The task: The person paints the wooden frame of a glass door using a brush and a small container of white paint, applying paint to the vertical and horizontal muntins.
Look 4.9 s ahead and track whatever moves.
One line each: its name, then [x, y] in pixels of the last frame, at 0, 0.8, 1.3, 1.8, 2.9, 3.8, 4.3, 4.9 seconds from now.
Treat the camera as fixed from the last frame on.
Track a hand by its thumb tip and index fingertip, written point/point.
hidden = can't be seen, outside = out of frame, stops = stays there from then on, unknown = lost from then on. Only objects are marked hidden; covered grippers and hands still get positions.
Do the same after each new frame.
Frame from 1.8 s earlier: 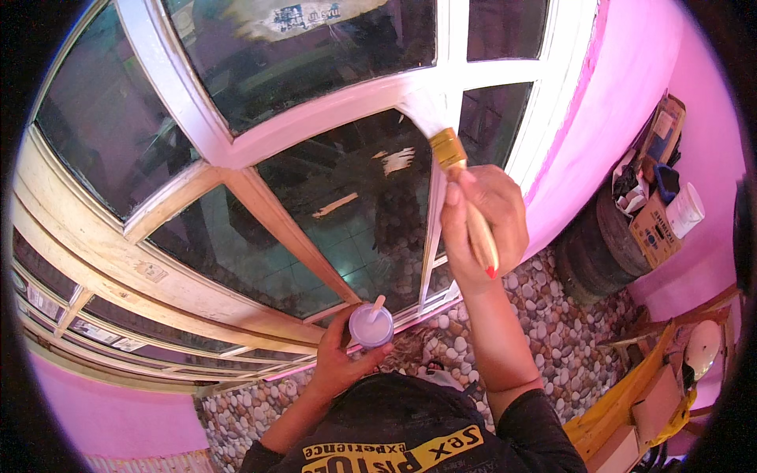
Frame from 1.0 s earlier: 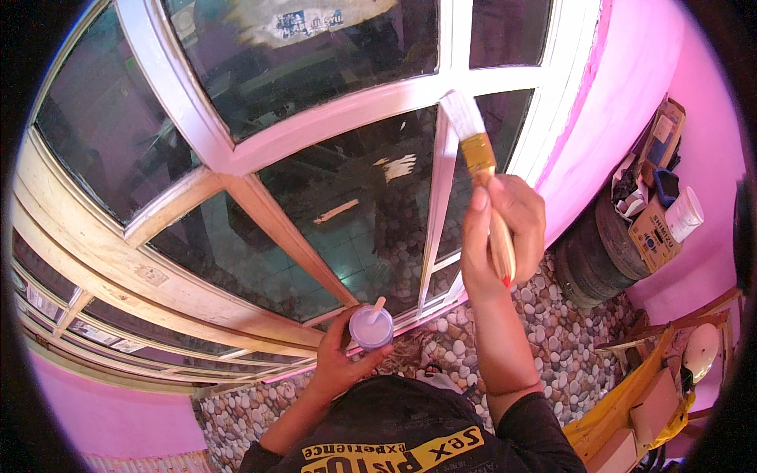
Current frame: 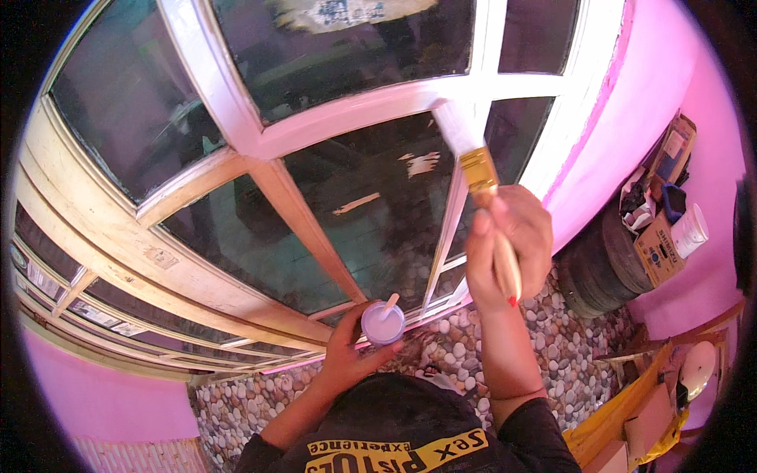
wooden-handled paintbrush: [485, 199] [465, 189] [510, 194] [354, 239] [398, 216] [426, 200] [453, 193] [409, 220]
small plastic paint cup with stir stick: [382, 324] [378, 322] [385, 322] [370, 323] [361, 322] [370, 322] stops
left hand: [398, 348]/[375, 305] [397, 347]/[370, 302] [401, 346]/[376, 301] [389, 348]/[364, 303] [380, 347]/[354, 301] [387, 347]/[363, 302] [391, 349]/[364, 302] [394, 349]/[367, 304]
right hand: [480, 208]/[497, 199] [454, 200]/[469, 191] [504, 201]/[518, 193] [355, 257]/[362, 245] [391, 231]/[394, 221] [417, 210]/[428, 202] [442, 201]/[455, 193] [402, 234]/[422, 221]

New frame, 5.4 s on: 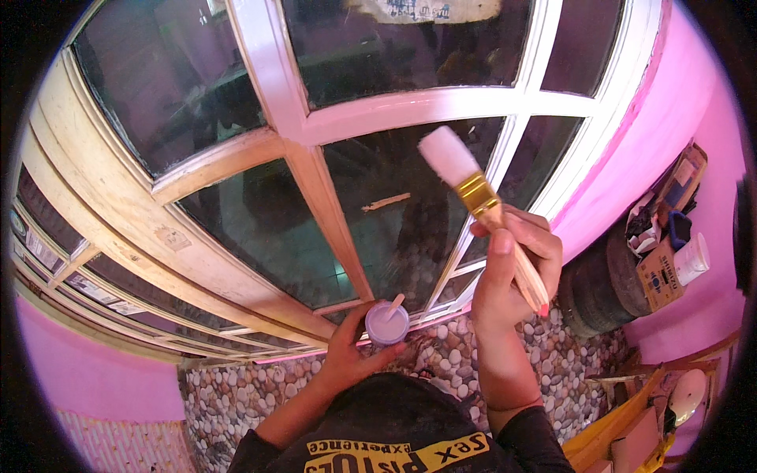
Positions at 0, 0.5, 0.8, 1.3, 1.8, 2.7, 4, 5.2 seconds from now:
wooden-handled paintbrush: [490, 218] [476, 192] [490, 200] [501, 200] [536, 187] [534, 190] [569, 263] [510, 374]
small plastic paint cup with stir stick: [387, 323] [388, 325] [390, 325] [389, 326] [392, 326] [393, 326] [382, 363] [324, 424]
left hand: [402, 349]/[380, 305] [405, 354]/[380, 305] [407, 353]/[382, 307] [407, 353]/[381, 307] [408, 354]/[384, 306] [411, 354]/[386, 307] [405, 379]/[372, 341] [348, 437]/[311, 409]
right hand: [498, 235]/[511, 217] [493, 194]/[492, 184] [508, 211]/[509, 203] [523, 209]/[528, 199] [551, 193]/[550, 188] [548, 192]/[550, 188] [590, 272]/[582, 261] [534, 376]/[522, 371]

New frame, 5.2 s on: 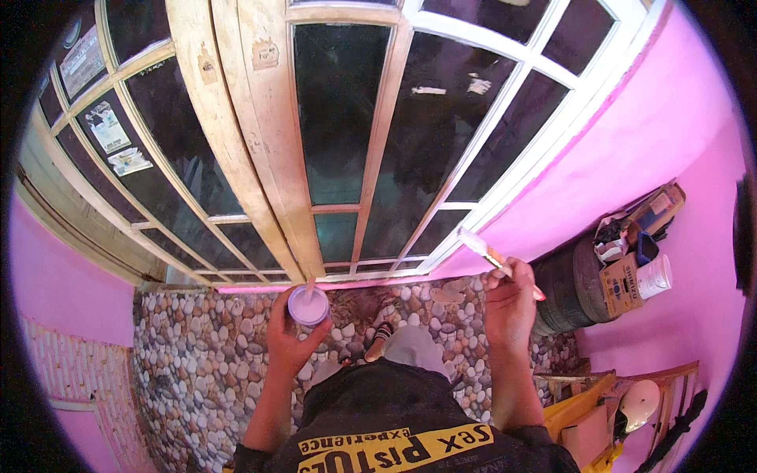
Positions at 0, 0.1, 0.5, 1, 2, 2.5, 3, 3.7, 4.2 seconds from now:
wooden-handled paintbrush: [500, 264] [495, 269] [470, 271] [434, 261] [506, 260] [455, 304] hidden hidden hidden
small plastic paint cup with stir stick: [307, 306] [308, 306] [305, 312] [318, 320] [433, 313] [433, 305] [435, 296] [445, 284] [431, 277]
left hand: [330, 325]/[297, 288] [329, 326]/[296, 289] [329, 329]/[295, 296] [343, 333]/[306, 306] [455, 322]/[421, 300] [456, 311]/[421, 294] [457, 304]/[421, 286] [467, 292]/[434, 273] [455, 289]/[420, 264]
right hand: [521, 267]/[511, 261] [514, 271]/[503, 268] [490, 270]/[479, 267] [448, 257]/[435, 253] [515, 265]/[505, 263] [461, 314]/[457, 316] [453, 323]/[446, 321] [451, 306]/[443, 301] [444, 301]/[438, 295]

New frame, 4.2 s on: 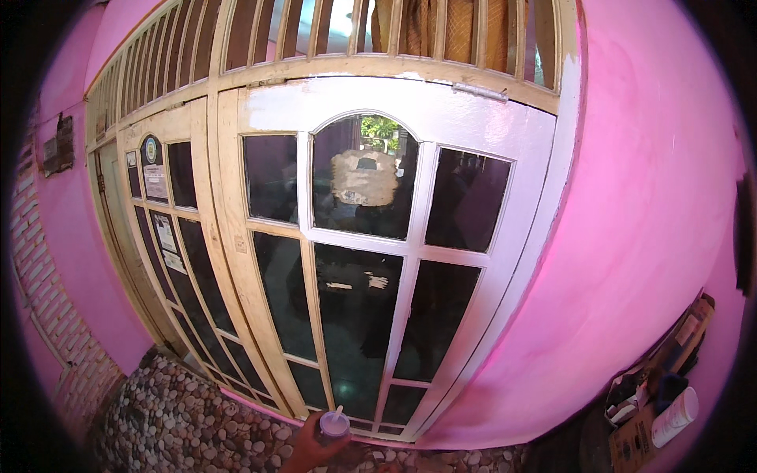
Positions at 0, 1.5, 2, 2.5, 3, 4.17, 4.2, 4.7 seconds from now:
wooden-handled paintbrush: hidden [371, 413] [332, 389] [317, 391] [316, 387] [309, 391] [310, 391] [307, 384]
small plastic paint cup with stir stick: [334, 426] [298, 408] [299, 396] [300, 395] [300, 393] [293, 395] [292, 395] [277, 394]
left hand: [350, 441]/[331, 414] [306, 425]/[297, 396] [309, 412]/[300, 381] [310, 410]/[300, 380] [307, 408]/[298, 379] [302, 412]/[293, 381] [301, 412]/[292, 381] [287, 411]/[277, 379]
right hand: [377, 459]/[377, 453] [375, 418]/[375, 414] [339, 392]/[342, 386] [315, 391]/[319, 387] [312, 387]/[317, 384] [309, 390]/[312, 388] [308, 390]/[311, 389] [316, 377]/[317, 380]

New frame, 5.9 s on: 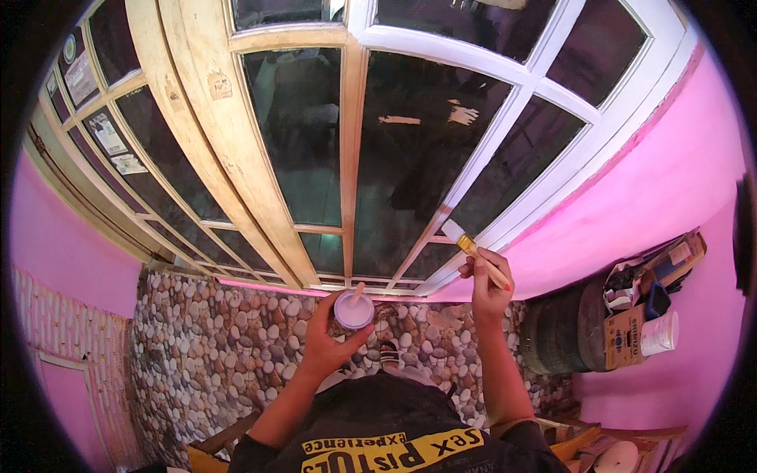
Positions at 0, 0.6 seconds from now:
wooden-handled paintbrush: [477, 253] [460, 235]
small plastic paint cup with stir stick: [352, 311] [338, 323]
left hand: [372, 330]/[345, 294] [358, 342]/[330, 308]
right hand: [482, 260]/[481, 249] [460, 239]/[462, 232]

